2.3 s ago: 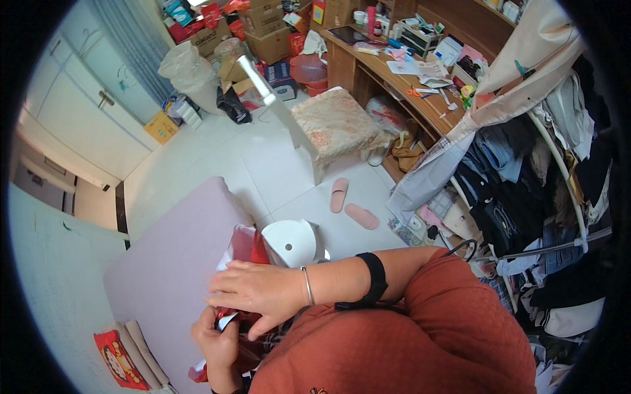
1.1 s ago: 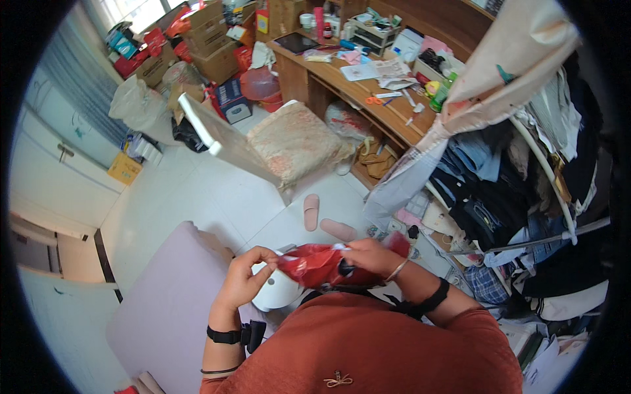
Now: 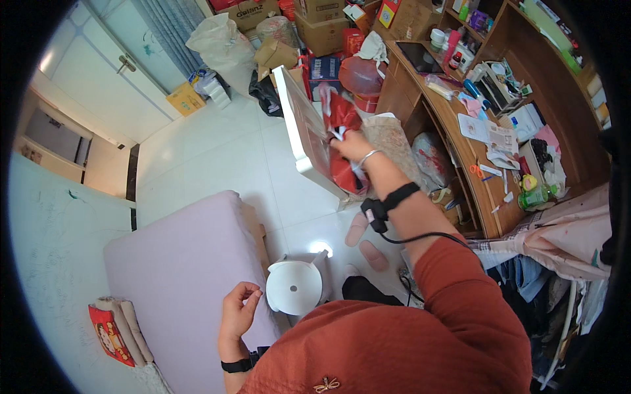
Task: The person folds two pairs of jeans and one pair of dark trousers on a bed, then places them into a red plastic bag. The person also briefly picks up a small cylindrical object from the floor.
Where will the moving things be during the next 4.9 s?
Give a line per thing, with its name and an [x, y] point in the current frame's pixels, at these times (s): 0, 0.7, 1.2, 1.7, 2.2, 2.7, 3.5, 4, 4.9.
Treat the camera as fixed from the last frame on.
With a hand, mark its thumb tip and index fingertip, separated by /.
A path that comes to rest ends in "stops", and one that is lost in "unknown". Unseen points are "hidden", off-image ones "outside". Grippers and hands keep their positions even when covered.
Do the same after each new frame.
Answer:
left hand: [258, 292]/[257, 292] [255, 283]/[254, 282] [252, 292]/[252, 292] [271, 291]/[271, 291] [328, 270]/[325, 269] [327, 262]/[325, 265] [306, 299]/[304, 302] [355, 331]/[351, 329] [372, 358]/[367, 355]
right hand: [330, 141]/[339, 140] [370, 197]/[366, 192] [403, 285]/[401, 281] [414, 317]/[413, 313] [444, 256]/[441, 254] [440, 273]/[437, 269] [423, 317]/[422, 311] [518, 354]/[525, 353] [557, 344]/[567, 346]

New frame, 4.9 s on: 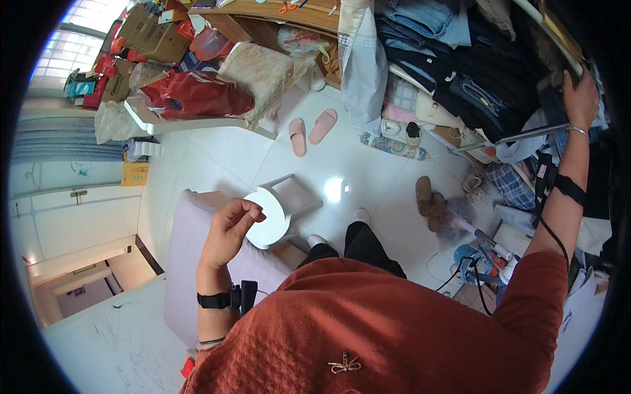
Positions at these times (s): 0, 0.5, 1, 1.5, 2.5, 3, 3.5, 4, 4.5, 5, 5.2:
left hand: [256, 210]/[260, 213] [261, 213]/[264, 215] [284, 195]/[286, 198] [306, 177]/[307, 180] [311, 96]/[312, 101] [318, 103]/[319, 108] [375, 120]/[376, 119] [407, 159]/[406, 155] [391, 161]/[393, 148] [390, 154]/[398, 141] [391, 154]/[396, 148]
right hand: [570, 68]/[584, 63] [566, 66]/[582, 59] [561, 67]/[580, 58] [559, 75]/[584, 65] [567, 80]/[588, 76] [565, 77]/[588, 76] unknown

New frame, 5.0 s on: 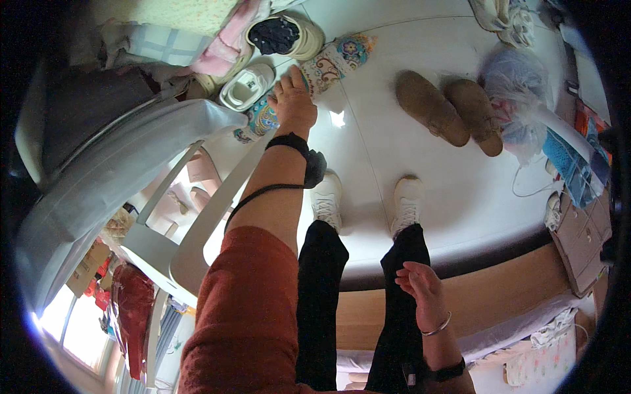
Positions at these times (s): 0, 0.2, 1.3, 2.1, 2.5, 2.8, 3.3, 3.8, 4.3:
patterned cylindrical pouch: [306, 81] [309, 91] hidden hidden hidden hidden hidden outside outside
left hand: [306, 102]/[291, 71] [304, 105]/[301, 85] outside outside outside/[85, 366] unknown
right hand: [413, 272]/[406, 265] [412, 276]/[405, 267] outside unknown

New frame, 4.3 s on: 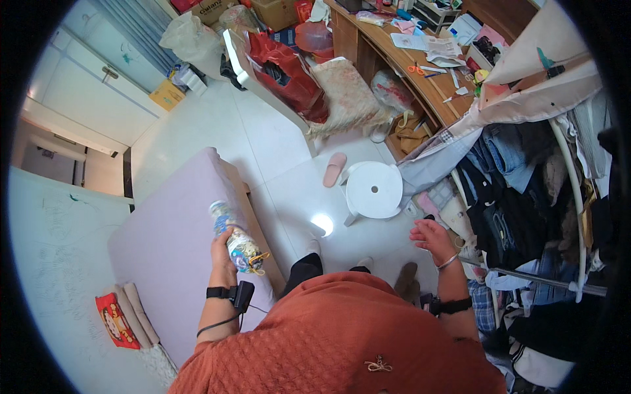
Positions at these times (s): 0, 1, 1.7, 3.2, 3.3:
patterned cylindrical pouch: [237, 237] [168, 233] hidden hidden hidden
left hand: [231, 230]/[231, 228] [210, 152]/[213, 151] [245, 71]/[242, 57] [232, 41]/[235, 35] [233, 42]/[235, 36]
right hand: [418, 223]/[413, 223] [324, 175]/[326, 177] [350, 127]/[350, 131] [286, 110]/[292, 113] [286, 110]/[293, 112]

